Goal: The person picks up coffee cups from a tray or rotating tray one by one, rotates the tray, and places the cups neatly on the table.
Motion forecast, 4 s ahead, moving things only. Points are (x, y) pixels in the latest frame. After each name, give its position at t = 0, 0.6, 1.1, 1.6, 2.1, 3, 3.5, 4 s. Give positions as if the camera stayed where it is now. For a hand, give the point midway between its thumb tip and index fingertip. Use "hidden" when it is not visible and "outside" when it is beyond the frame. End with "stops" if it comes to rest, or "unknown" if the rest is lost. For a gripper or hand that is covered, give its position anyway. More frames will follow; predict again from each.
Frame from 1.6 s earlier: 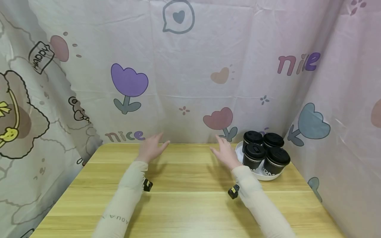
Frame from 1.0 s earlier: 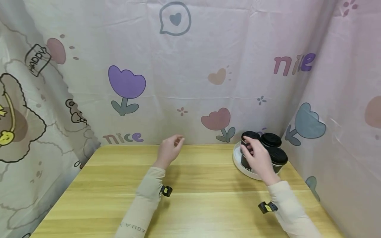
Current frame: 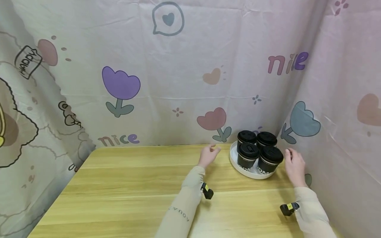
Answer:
white round rotating tray: (254, 162) (254, 162) (254, 162) (254, 162) (254, 161) (246, 160) (238, 161) (226, 161)
black lidded coffee cup: (270, 161) (270, 161) (270, 161) (270, 160) (269, 159) (262, 158) (253, 159) (241, 160)
black lidded coffee cup: (266, 141) (266, 141) (266, 141) (266, 141) (265, 140) (259, 138) (250, 139) (237, 139)
black lidded coffee cup: (246, 139) (246, 139) (246, 139) (246, 140) (246, 139) (238, 137) (230, 137) (218, 139)
black lidded coffee cup: (248, 157) (248, 157) (248, 157) (247, 157) (247, 157) (239, 155) (231, 156) (218, 158)
left hand: (215, 147) (224, 154) (230, 157) (230, 157) (230, 157) (222, 155) (213, 156) (200, 159)
right hand: (287, 150) (281, 161) (278, 165) (277, 166) (277, 165) (270, 163) (261, 161) (249, 161)

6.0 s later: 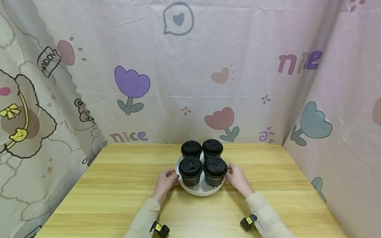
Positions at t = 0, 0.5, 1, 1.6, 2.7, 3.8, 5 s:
black lidded coffee cup: (214, 173) (214, 174) (213, 173) (213, 173) (212, 174) (223, 167) (260, 161)
left hand: (173, 175) (173, 176) (173, 176) (166, 160) (174, 162) stops
right hand: (222, 173) (220, 174) (220, 174) (227, 161) (204, 169) (215, 162) (255, 151)

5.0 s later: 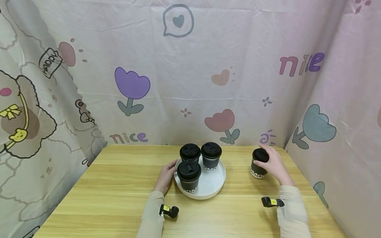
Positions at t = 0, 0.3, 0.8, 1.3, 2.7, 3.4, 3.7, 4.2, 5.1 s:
left hand: (174, 165) (174, 164) (174, 165) (174, 165) (174, 165) (162, 148) (170, 143) (208, 176) (218, 202)
right hand: (255, 154) (257, 154) (257, 153) (247, 145) (217, 162) stops

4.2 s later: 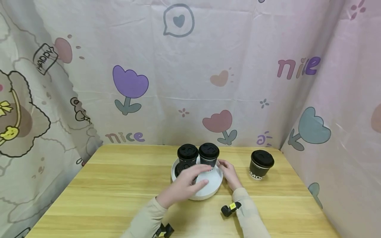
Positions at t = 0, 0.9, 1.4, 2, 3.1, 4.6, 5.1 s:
black lidded coffee cup: (208, 156) (210, 159) (213, 164) (213, 166) (211, 172) (206, 177) (206, 177)
black lidded coffee cup: (188, 155) (189, 154) (194, 154) (196, 155) (202, 154) (206, 155) (206, 155)
black lidded coffee cup: (185, 173) (184, 175) (180, 169) (180, 166) (181, 159) (186, 155) (186, 155)
left hand: (207, 176) (216, 202) (204, 202) (206, 196) (203, 201) (169, 161) (163, 153)

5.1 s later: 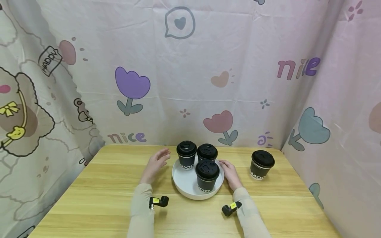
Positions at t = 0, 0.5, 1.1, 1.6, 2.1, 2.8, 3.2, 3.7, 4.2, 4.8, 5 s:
black lidded coffee cup: (207, 177) (207, 177) (207, 177) (207, 177) (206, 177) (206, 178) (206, 176) (218, 170) (233, 165) (238, 165) (239, 166)
left hand: (164, 153) (169, 161) (170, 164) stops
right hand: (216, 163) (216, 162) (223, 154) (213, 147) (197, 167) (197, 175) (198, 173) (210, 164) (227, 158) (231, 157) (232, 157)

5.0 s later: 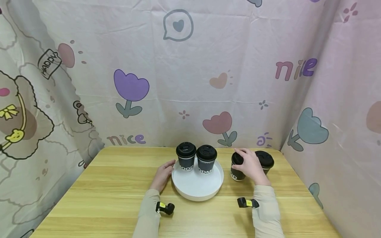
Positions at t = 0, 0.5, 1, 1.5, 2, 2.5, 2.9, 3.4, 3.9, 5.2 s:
black lidded coffee cup: (262, 165) (269, 164) (272, 164) stops
black lidded coffee cup: (239, 167) (245, 165) (248, 165) stops
left hand: (170, 166) (170, 166) (170, 166) (170, 167) (170, 166) (170, 166) (170, 166) (170, 166) (170, 166) (176, 149)
right hand: (231, 158) (237, 157) (241, 157) (242, 156) (241, 154) (236, 145) (227, 146) (218, 159) (215, 165) (215, 164)

